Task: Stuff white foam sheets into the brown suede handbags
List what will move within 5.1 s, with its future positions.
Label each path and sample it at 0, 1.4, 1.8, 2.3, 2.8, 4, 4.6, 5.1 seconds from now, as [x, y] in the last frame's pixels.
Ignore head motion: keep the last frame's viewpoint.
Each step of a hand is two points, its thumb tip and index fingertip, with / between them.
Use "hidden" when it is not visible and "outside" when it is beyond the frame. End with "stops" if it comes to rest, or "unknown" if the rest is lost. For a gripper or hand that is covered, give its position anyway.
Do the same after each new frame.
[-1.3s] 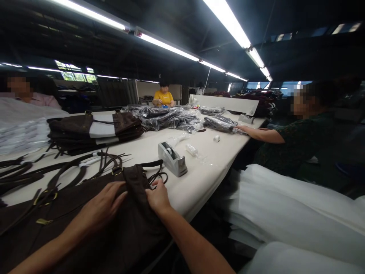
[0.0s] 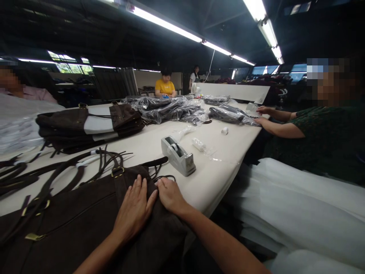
brown suede handbag: [77, 234] [79, 234] [82, 233] [80, 235] [74, 237] [83, 238] [88, 235] [95, 231]
left hand: [152, 194]/[146, 181] [135, 184]/[131, 176] [141, 182]/[136, 173] [145, 188]/[133, 175] [147, 189]/[136, 172] [154, 191]/[157, 179] [151, 190]/[157, 185] [154, 193]/[160, 188]
right hand: [159, 183]/[155, 187] [150, 195]/[143, 191] [135, 200]/[129, 194] [146, 187]/[151, 181] [147, 184]/[149, 185] [161, 208]/[161, 201] [160, 214]/[168, 211] [166, 211]/[170, 207]

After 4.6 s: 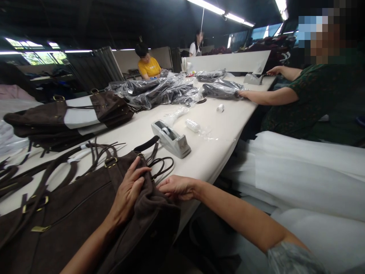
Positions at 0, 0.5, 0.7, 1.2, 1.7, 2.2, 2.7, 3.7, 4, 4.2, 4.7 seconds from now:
brown suede handbag: [80, 226] [86, 221] [83, 222] [82, 223] [80, 227] [74, 232] [78, 231] [68, 236] [67, 238] [66, 241] [69, 233]
left hand: [143, 176]/[150, 171] [146, 179]/[154, 173] [151, 178]/[159, 171] [153, 178]/[157, 168] [158, 180]/[159, 166] [154, 183]/[157, 164] [154, 182]/[157, 166] [141, 172]/[138, 165] [148, 175]/[145, 167] [156, 182]/[148, 167] [159, 179]/[142, 159]
right hand: [155, 197]/[163, 193] [162, 193]/[166, 189] [166, 190]/[163, 185] [161, 195]/[163, 202] [182, 223]/[182, 225] [154, 203]/[154, 205] unknown

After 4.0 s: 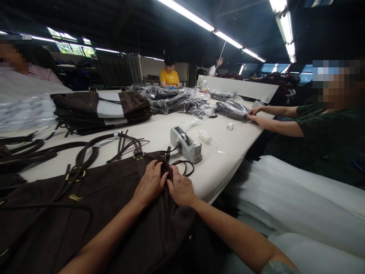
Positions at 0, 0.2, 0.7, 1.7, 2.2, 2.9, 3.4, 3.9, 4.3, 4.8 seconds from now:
brown suede handbag: [94, 212] [93, 214] [103, 206] [99, 217] [110, 208] [101, 208] [98, 214] [82, 229] [81, 230] [102, 218]
left hand: [165, 172]/[162, 164] [170, 180]/[163, 166] [173, 178]/[158, 157] [172, 173]/[158, 152] [174, 175]/[161, 154] [173, 175]/[161, 153] [174, 175]/[161, 153] [166, 164]/[153, 147] [167, 166]/[154, 149] [143, 193]/[138, 175]
right hand: [168, 181]/[170, 168] [172, 188]/[169, 172] [180, 195]/[177, 190] [173, 226]/[172, 214] [178, 239]/[177, 233] [192, 204]/[192, 207] [189, 212]/[183, 211] [176, 187]/[181, 179] [187, 200]/[170, 187] [154, 186]/[147, 174]

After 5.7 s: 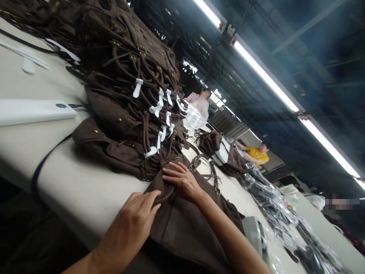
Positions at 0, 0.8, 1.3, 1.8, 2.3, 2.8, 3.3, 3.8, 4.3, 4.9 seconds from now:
left hand: [154, 203]/[160, 197] [157, 206]/[156, 214] [157, 205]/[154, 220] [160, 208]/[151, 212] [152, 210]/[154, 210] [140, 228]/[152, 227] [152, 219]/[152, 233] [156, 219]/[155, 233] [156, 219]/[155, 234] [152, 216]/[158, 213]
right hand: [174, 185]/[163, 179] [169, 180]/[174, 184] [166, 180]/[170, 186] [168, 177]/[171, 183] [172, 180]/[169, 181] [185, 164]/[186, 167] [180, 166]/[179, 167] [176, 173]/[179, 174] [177, 169]/[178, 173] [182, 188]/[170, 192]

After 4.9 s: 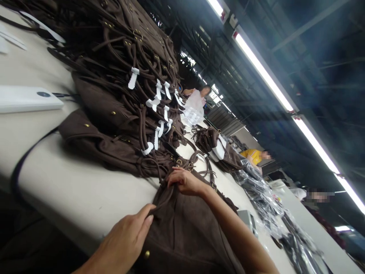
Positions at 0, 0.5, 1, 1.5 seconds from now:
brown suede handbag: [192, 222] [197, 229] [196, 241] [203, 236]
left hand: [151, 214]/[157, 210] [157, 203]/[156, 200] [161, 198]/[157, 202] [163, 184]/[160, 188]
right hand: [181, 185]/[169, 189] [162, 189]/[164, 191] [165, 225]/[161, 200] [173, 247]/[173, 207]

